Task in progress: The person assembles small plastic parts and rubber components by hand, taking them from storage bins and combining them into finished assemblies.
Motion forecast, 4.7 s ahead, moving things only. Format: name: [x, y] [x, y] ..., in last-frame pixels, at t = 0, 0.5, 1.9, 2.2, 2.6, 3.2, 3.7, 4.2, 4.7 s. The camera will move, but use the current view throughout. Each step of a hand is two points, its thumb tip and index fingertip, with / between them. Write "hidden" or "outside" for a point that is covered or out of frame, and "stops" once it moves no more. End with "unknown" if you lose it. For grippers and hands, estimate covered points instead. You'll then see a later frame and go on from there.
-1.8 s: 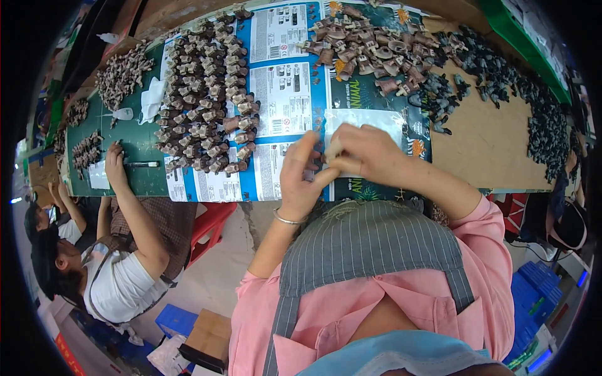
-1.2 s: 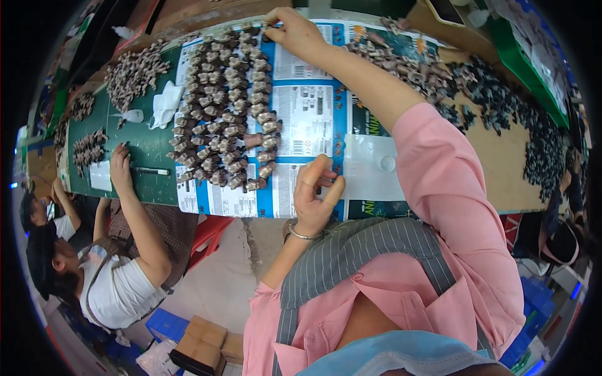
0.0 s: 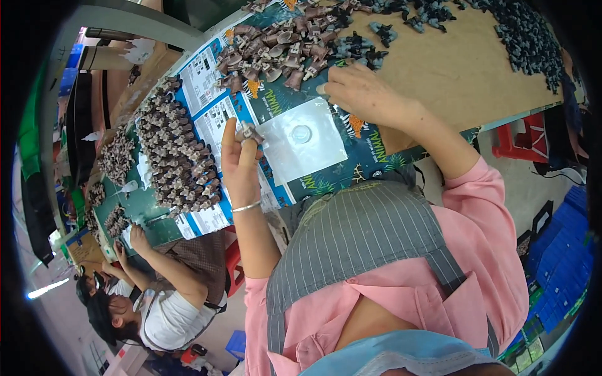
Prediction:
brown plastic figure torso: [249, 134] [259, 157] [289, 149] [253, 153] [227, 133] [195, 106] [176, 91] hidden hidden
grey and black figure legs: hidden [329, 109] [294, 141] [269, 144] hidden hidden hidden hidden hidden
left hand: [251, 140]/[233, 118] [255, 162]/[241, 140] [281, 155]/[279, 138] [264, 156]/[240, 139] [274, 160]/[263, 148] [276, 157]/[254, 141] [268, 160]/[260, 152] [265, 160]/[257, 151] [301, 89]/[293, 69]
right hand: [334, 102]/[329, 93] [346, 106]/[349, 93] [305, 156]/[306, 145] [288, 158]/[285, 150] [260, 170]/[256, 161] [259, 151]/[259, 146] [177, 91]/[176, 87] [316, 88]/[308, 78] [374, 112]/[367, 87]

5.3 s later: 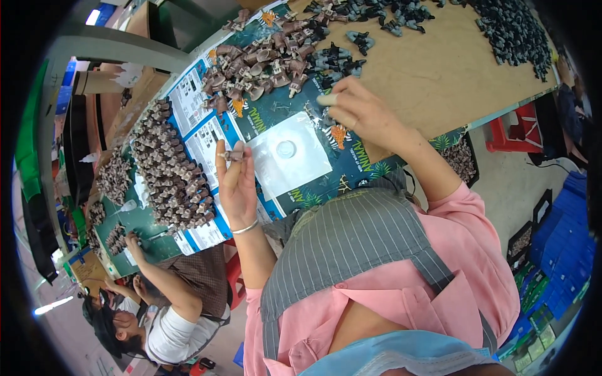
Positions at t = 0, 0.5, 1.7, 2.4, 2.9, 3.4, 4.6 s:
brown plastic figure torso: [235, 153] [250, 165] [266, 165] [252, 179] hidden hidden [164, 99]
grey and black figure legs: [326, 118] [326, 120] [290, 140] [261, 176] hidden hidden hidden
left hand: [232, 163]/[222, 141] [244, 173]/[237, 158] [264, 173]/[256, 156] [251, 189]/[241, 170] [272, 181]/[258, 167] [276, 179]/[257, 164] [254, 165]/[247, 153]
right hand: [330, 120]/[329, 111] [335, 129]/[337, 120] [305, 148]/[303, 140] [269, 191]/[276, 179] [262, 186]/[259, 180] [266, 185]/[260, 178] [344, 73]/[338, 63]

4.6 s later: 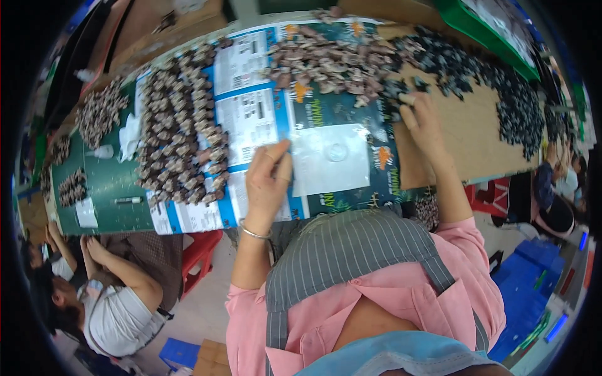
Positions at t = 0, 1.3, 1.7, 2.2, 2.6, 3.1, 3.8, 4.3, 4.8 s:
brown plastic figure torso: hidden [265, 139] [292, 163] [309, 160] [326, 157] [304, 153] hidden hidden [225, 43]
grey and black figure legs: hidden [369, 132] [331, 147] [334, 147] [351, 146] [322, 150] hidden hidden hidden
left hand: [287, 156]/[287, 142] [257, 148]/[247, 123] [286, 166]/[280, 146] [304, 167]/[301, 149] [315, 164]/[313, 146] [303, 164]/[290, 139] [282, 163]/[277, 143] [292, 161]/[273, 138] [285, 164]/[280, 156]
right hand: [400, 107]/[398, 96] [378, 143]/[373, 139] [341, 153]/[338, 150] [343, 154]/[341, 152] [367, 145]/[356, 148] [334, 148]/[329, 147] [282, 166]/[282, 157] [285, 155]/[285, 149] [221, 53]/[225, 46]

